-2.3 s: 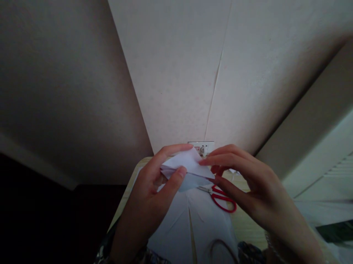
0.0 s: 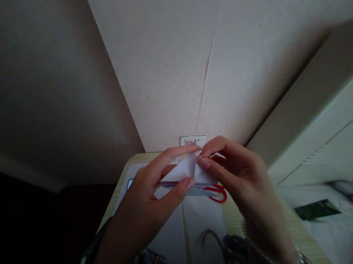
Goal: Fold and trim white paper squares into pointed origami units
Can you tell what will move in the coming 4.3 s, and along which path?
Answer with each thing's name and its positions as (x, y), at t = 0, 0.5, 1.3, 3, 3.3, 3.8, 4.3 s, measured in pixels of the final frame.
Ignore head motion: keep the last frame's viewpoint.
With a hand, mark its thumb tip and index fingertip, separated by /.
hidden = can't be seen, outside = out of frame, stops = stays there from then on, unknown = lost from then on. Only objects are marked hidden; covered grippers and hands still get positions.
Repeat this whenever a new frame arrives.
white folded origami paper: (189, 171) (188, 174) (192, 177) (189, 165) (172, 162) (168, 156) (167, 158)
left hand: (196, 174)/(198, 152) (195, 175)/(195, 149) (197, 174)/(200, 164) (142, 184)/(158, 126) (177, 164)/(162, 132) (169, 156)/(155, 137) (170, 159)/(137, 134)
right hand: (195, 158)/(200, 166) (188, 166)/(198, 168) (195, 160)/(205, 175) (208, 147)/(211, 152) (193, 157)/(197, 163) (178, 172)/(185, 181) (184, 165)/(188, 163)

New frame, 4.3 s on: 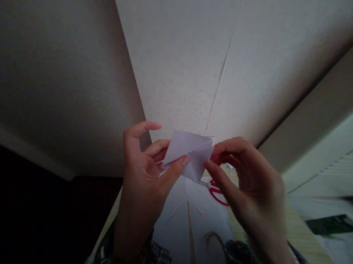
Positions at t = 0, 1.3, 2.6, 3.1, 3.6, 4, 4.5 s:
white folded origami paper: (189, 154) (189, 159) (189, 167) (189, 159) (198, 163) (202, 170) (206, 164)
left hand: (192, 155)/(163, 129) (196, 157)/(194, 143) (197, 172)/(189, 134) (195, 161)/(189, 160) (207, 176)/(200, 151) (204, 172)/(197, 178) (207, 165)/(203, 176)
right hand: (204, 162)/(210, 160) (213, 180)/(194, 181) (199, 167)/(205, 172) (199, 170)/(202, 168) (212, 162)/(215, 172) (212, 164)/(217, 172) (211, 162)/(214, 166)

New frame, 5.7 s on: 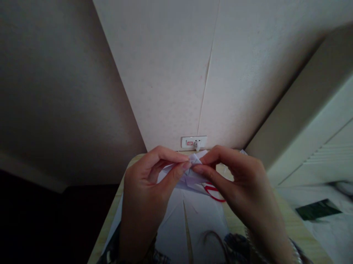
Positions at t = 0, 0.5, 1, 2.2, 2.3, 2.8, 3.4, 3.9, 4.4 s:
white folded origami paper: (190, 175) (191, 176) (187, 182) (188, 179) (190, 179) (191, 180) (229, 161) (221, 161) (190, 180)
left hand: (187, 162)/(191, 166) (190, 162)/(197, 161) (188, 167)/(195, 167) (186, 162)/(187, 171) (187, 161)/(189, 171) (193, 166)/(197, 167) (151, 178)/(150, 168) (181, 171)/(179, 152) (188, 167)/(189, 172)
right hand: (190, 164)/(200, 175) (191, 165)/(206, 182) (191, 168)/(205, 187) (182, 177)/(192, 186) (182, 176)/(191, 185) (185, 170)/(193, 184) (223, 156)/(229, 171) (214, 158)/(220, 169) (182, 173)/(192, 183)

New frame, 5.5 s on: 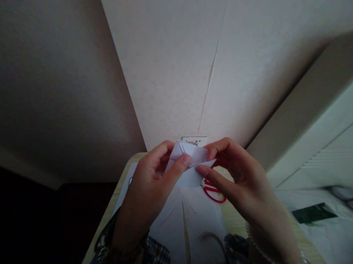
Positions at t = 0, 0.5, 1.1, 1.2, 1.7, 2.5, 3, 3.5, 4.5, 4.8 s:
white folded origami paper: (190, 163) (187, 164) (191, 169) (191, 167) (194, 166) (195, 164) (198, 162) (201, 160) (201, 184) (201, 184)
left hand: (191, 156)/(189, 161) (194, 161)/(180, 159) (199, 172)/(198, 169) (201, 171)/(198, 169) (206, 168)/(201, 163) (210, 165)/(203, 152) (209, 161)/(202, 153) (211, 156)/(203, 151) (206, 174)/(208, 181) (206, 171)/(209, 176)
right hand: (195, 166)/(208, 163) (194, 173)/(198, 164) (203, 163)/(200, 167) (202, 163)/(200, 164) (210, 163)/(207, 169) (211, 163)/(221, 152) (212, 154)/(221, 157) (216, 151)/(224, 162) (199, 163)/(209, 174) (201, 164)/(206, 174)

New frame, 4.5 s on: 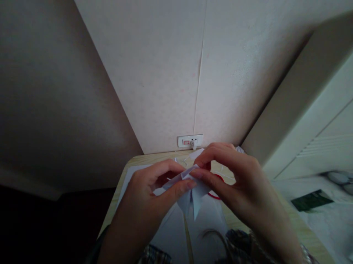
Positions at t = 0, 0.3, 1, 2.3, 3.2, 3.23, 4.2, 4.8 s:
white folded origami paper: (189, 188) (190, 188) (195, 184) (195, 184) (195, 187) (196, 187) (173, 179) (178, 181)
left hand: (195, 177)/(197, 184) (195, 174)/(198, 179) (192, 179)/(192, 177) (188, 175)/(186, 185) (202, 183)/(191, 168) (202, 183)/(190, 170) (178, 167)/(164, 155) (182, 169)/(174, 170)
right hand: (187, 167)/(197, 177) (188, 168)/(194, 177) (193, 168)/(201, 178) (193, 171)/(202, 180) (195, 164)/(202, 179) (195, 164)/(202, 179) (197, 186)/(190, 180) (192, 185)/(193, 187)

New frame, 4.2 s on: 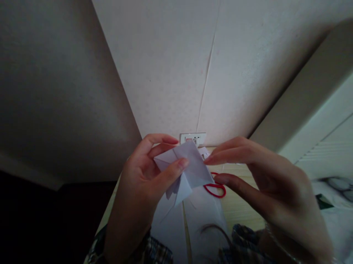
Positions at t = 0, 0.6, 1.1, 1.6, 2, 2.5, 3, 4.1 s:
white folded origami paper: (185, 169) (191, 172) (195, 166) (196, 169) (198, 168) (198, 169) (196, 173) (186, 178)
left hand: (189, 159)/(177, 146) (194, 160)/(188, 160) (195, 163)/(199, 159) (195, 162)/(206, 156) (195, 161)/(206, 154) (199, 166)/(197, 157) (196, 168)/(197, 161) (191, 167)/(184, 182)
right hand: (210, 178)/(205, 170) (206, 176)/(207, 178) (205, 162)/(212, 169) (201, 159)/(211, 165) (202, 155)/(213, 164) (201, 157)/(216, 154) (200, 163)/(206, 164) (197, 165)/(207, 169)

